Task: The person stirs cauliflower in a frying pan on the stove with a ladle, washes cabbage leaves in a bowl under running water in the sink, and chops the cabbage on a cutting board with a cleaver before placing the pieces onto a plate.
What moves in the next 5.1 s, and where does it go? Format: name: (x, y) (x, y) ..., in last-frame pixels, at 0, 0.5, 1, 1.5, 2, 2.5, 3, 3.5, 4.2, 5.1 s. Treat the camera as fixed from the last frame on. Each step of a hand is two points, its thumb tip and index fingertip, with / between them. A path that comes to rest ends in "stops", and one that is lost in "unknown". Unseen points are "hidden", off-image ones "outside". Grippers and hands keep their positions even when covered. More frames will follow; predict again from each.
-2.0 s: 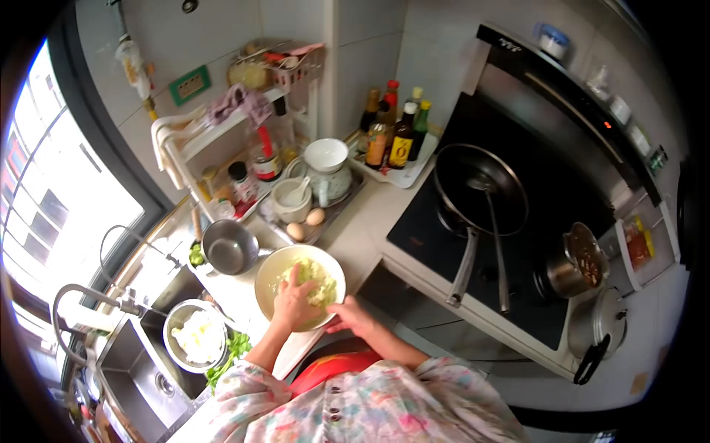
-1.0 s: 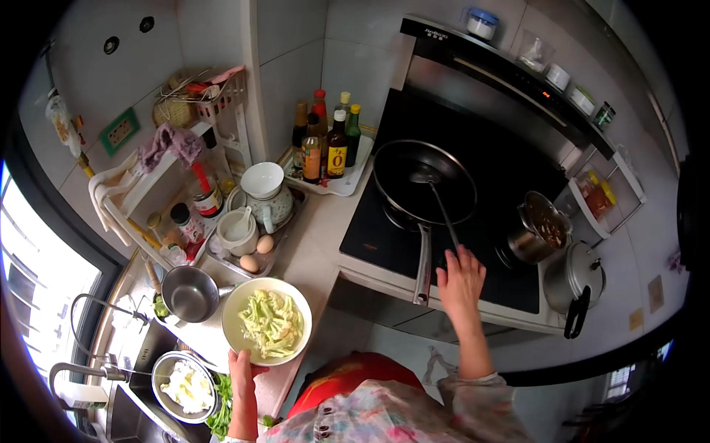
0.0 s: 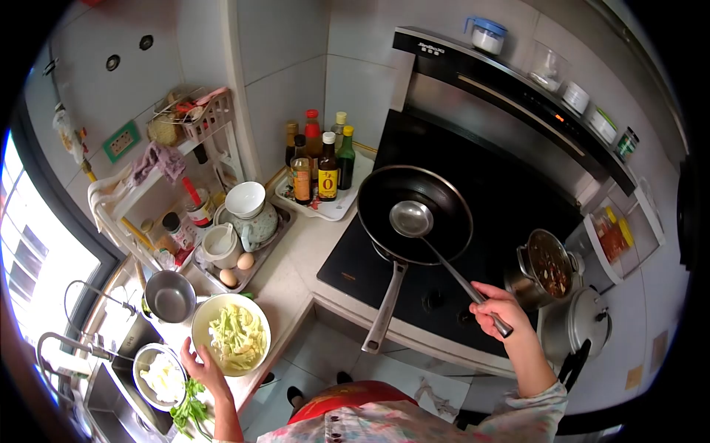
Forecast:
long steel ladle: (447, 266) (432, 255) (263, 345) (161, 378) (264, 324) (446, 254) (441, 269) (407, 288) (171, 384) (437, 259)
left hand: (198, 348)/(187, 340) (310, 315)/(302, 303) (166, 362)/(168, 353) (155, 402)/(159, 397) (167, 368)/(172, 364) (192, 356)/(189, 347) (198, 359)/(195, 352) (200, 359)/(197, 353) (149, 374)/(153, 371) (167, 344)/(155, 333)
right hand: (482, 309)/(473, 283) (501, 325)/(480, 285) (327, 430)/(293, 388) (209, 428)/(181, 410) (319, 432)/(307, 381) (456, 315)/(464, 284) (475, 317)/(466, 293) (461, 382)/(448, 334) (225, 442)/(199, 418) (436, 328)/(447, 296)

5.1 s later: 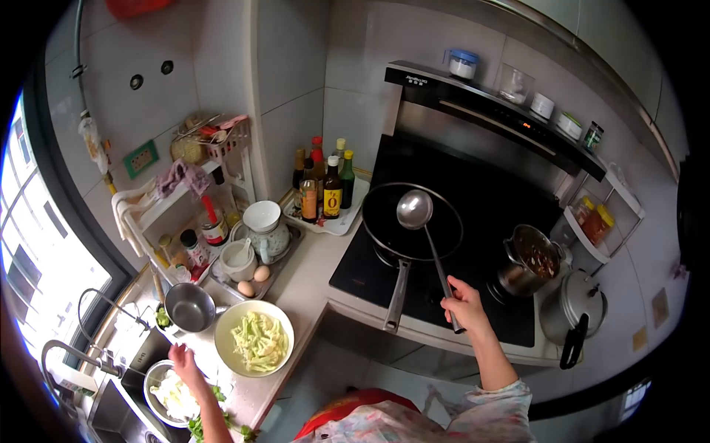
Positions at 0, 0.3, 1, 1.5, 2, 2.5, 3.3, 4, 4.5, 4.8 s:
large white bowl: (254, 338) (254, 338) (254, 338) (254, 338) (254, 338) (254, 338) (254, 338) (254, 338) (254, 338) (260, 309)
cauliflower pieces: (260, 340) (260, 340) (260, 340) (260, 340) (260, 340) (260, 340) (260, 340) (260, 340) (259, 342) (261, 315)
long steel ladle: (435, 253) (441, 246) (438, 245) (391, 274) (216, 389) (169, 403) (272, 337) (399, 281) (445, 268) (465, 256)
left hand: (189, 350)/(176, 340) (405, 271)/(397, 256) (452, 261)/(452, 261) (425, 288)/(419, 288) (255, 396)/(254, 390) (215, 410)/(215, 404) (152, 336)/(156, 339) (148, 322)/(143, 328) (246, 365)/(247, 355) (247, 346)/(249, 335)
right hand: (443, 302)/(448, 277) (451, 288)/(453, 268) (470, 280)/(457, 264) (453, 320)/(433, 292) (282, 423)/(259, 396) (253, 431)/(223, 417) (361, 403)/(348, 377) (409, 367)/(426, 331) (447, 319)/(457, 294) (467, 314)/(471, 290)

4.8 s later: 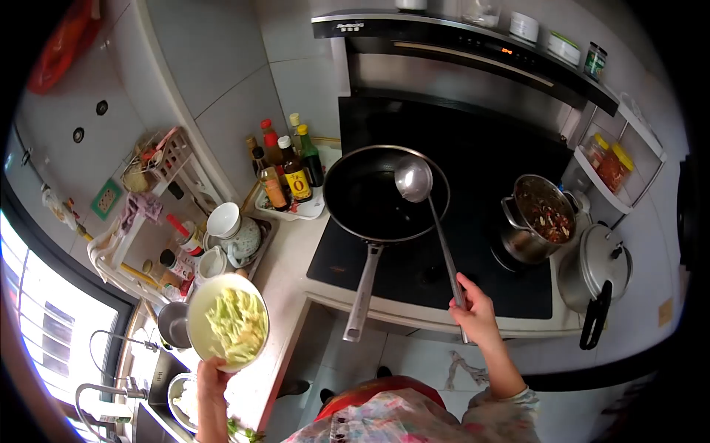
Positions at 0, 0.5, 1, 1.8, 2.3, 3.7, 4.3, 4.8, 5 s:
large white bowl: (227, 322) (333, 193) (374, 141) (264, 300) (250, 333) stops
cauliflower pieces: (237, 324) (332, 202) (388, 195) (381, 203) stops
long steel ladle: (442, 238) (467, 224) (465, 216) (405, 240) (405, 240) (405, 240) (405, 240) (397, 252) (400, 238)
black stove knob: (402, 282) (402, 282) (402, 282) (421, 277) (434, 273) (441, 265) (437, 264) (433, 269) (431, 272)
left hand: (220, 362)/(225, 349) (303, 218)/(305, 202) (340, 153)/(361, 122) (264, 338)/(263, 327) (258, 365)/(256, 357) (358, 294)/(363, 280) (355, 297)/(358, 284) (336, 304)/(336, 299) (326, 313)/(322, 307)
right hand: (452, 309)/(458, 277) (475, 302)/(481, 272) (471, 297)/(478, 270) (413, 271)/(432, 268) (418, 273)/(426, 271) (420, 278)/(423, 272) (421, 276)/(427, 271) (412, 289)/(418, 263) (424, 299)/(422, 262)

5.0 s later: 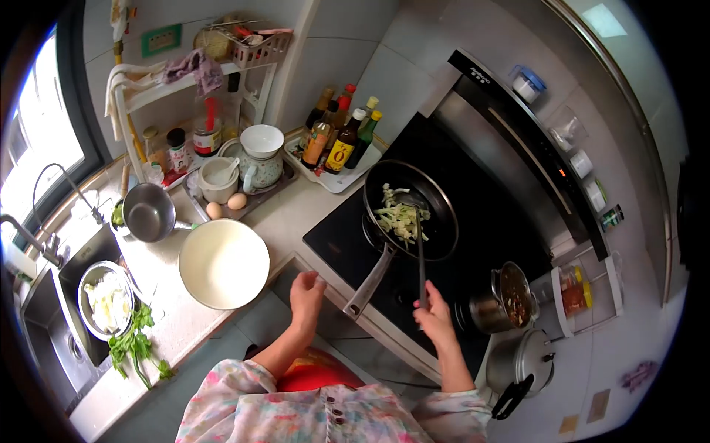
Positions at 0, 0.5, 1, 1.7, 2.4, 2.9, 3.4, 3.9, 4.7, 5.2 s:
long steel ladle: (420, 253) (430, 267) (440, 256) (454, 259) (453, 252) (452, 252) (445, 254) (431, 265) hidden hidden
bunch of leafy celery: (133, 343) (133, 343) (133, 343) (133, 343) (133, 343) (133, 343) (133, 343) (133, 343) (133, 343) (114, 336)
left hand: (321, 283)/(317, 275) (309, 291)/(308, 286) (310, 297)/(309, 290) (310, 295)/(308, 289) (305, 299)/(306, 295) (311, 301)/(312, 297) (286, 289)/(285, 290) (234, 301)/(243, 299) (128, 360)/(126, 355) (131, 356)/(125, 342)
right hand: (416, 311)/(427, 281) (433, 334)/(437, 313) (435, 313)/(439, 294) (449, 315)/(452, 297) (446, 315)/(454, 292) (443, 309)/(453, 286) (446, 323)/(458, 295) (432, 314)/(441, 290) (342, 314)/(335, 305) (120, 336)/(119, 331)

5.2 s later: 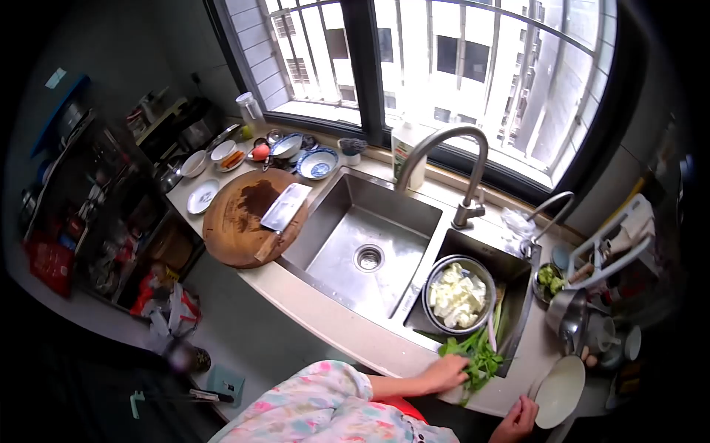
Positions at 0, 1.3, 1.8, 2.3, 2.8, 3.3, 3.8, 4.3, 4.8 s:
bunch of leafy celery: (477, 357) (494, 322) stops
left hand: (464, 377)/(467, 361) (448, 289)/(449, 275) (454, 298)/(443, 285) (455, 300)/(457, 293) (463, 297)/(455, 268) (462, 298)/(458, 278) (459, 302)/(458, 280) (462, 298)/(451, 269) (457, 302)/(448, 276)
right hand: (531, 402)/(532, 397) (476, 308)/(485, 297) (462, 301)/(481, 293) (474, 306)/(482, 305) (454, 307)/(473, 297) (451, 305)/(464, 300) (463, 304)/(467, 301) (480, 307)/(496, 303) (483, 309)/(489, 310)

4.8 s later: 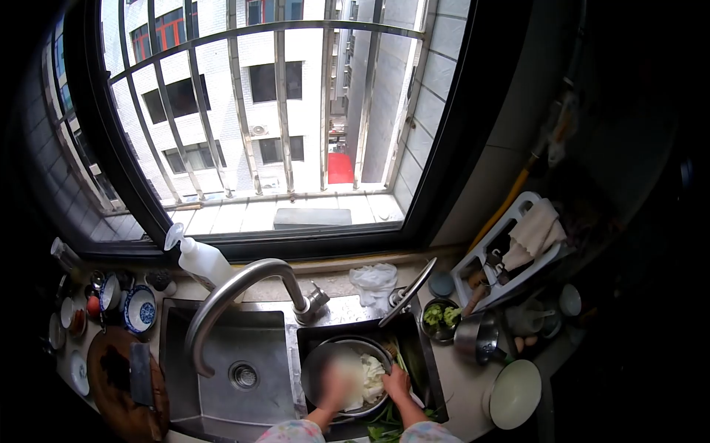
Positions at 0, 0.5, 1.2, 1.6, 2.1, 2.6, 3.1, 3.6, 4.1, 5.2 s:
wide steel bowl: (349, 377) (351, 377) (351, 376) (352, 378) (352, 379) (356, 390) (315, 392) (280, 382) (261, 391) (340, 387)
pale cabbage leaves: (362, 379) (366, 379) (365, 376) (359, 378) (362, 383) (366, 392) (328, 394) (290, 386) (257, 386) (353, 389)
left hand: (353, 380)/(329, 359) (374, 388)/(357, 360) (369, 392)/(351, 358) (368, 386)/(340, 360) (363, 391)/(346, 361) (363, 399)/(345, 366) (319, 397)/(300, 368) (279, 381)/(275, 359) (260, 381)/(267, 370) (348, 393)/(327, 364)
right hand: (384, 375)/(391, 370) (384, 377)/(390, 375) (382, 379)/(389, 376) (382, 384)/(385, 379) (382, 392)/(383, 377) (394, 406)/(394, 385) (356, 406)/(357, 375) (306, 400)/(320, 365) (245, 394)/(246, 366) (384, 393)/(390, 369)

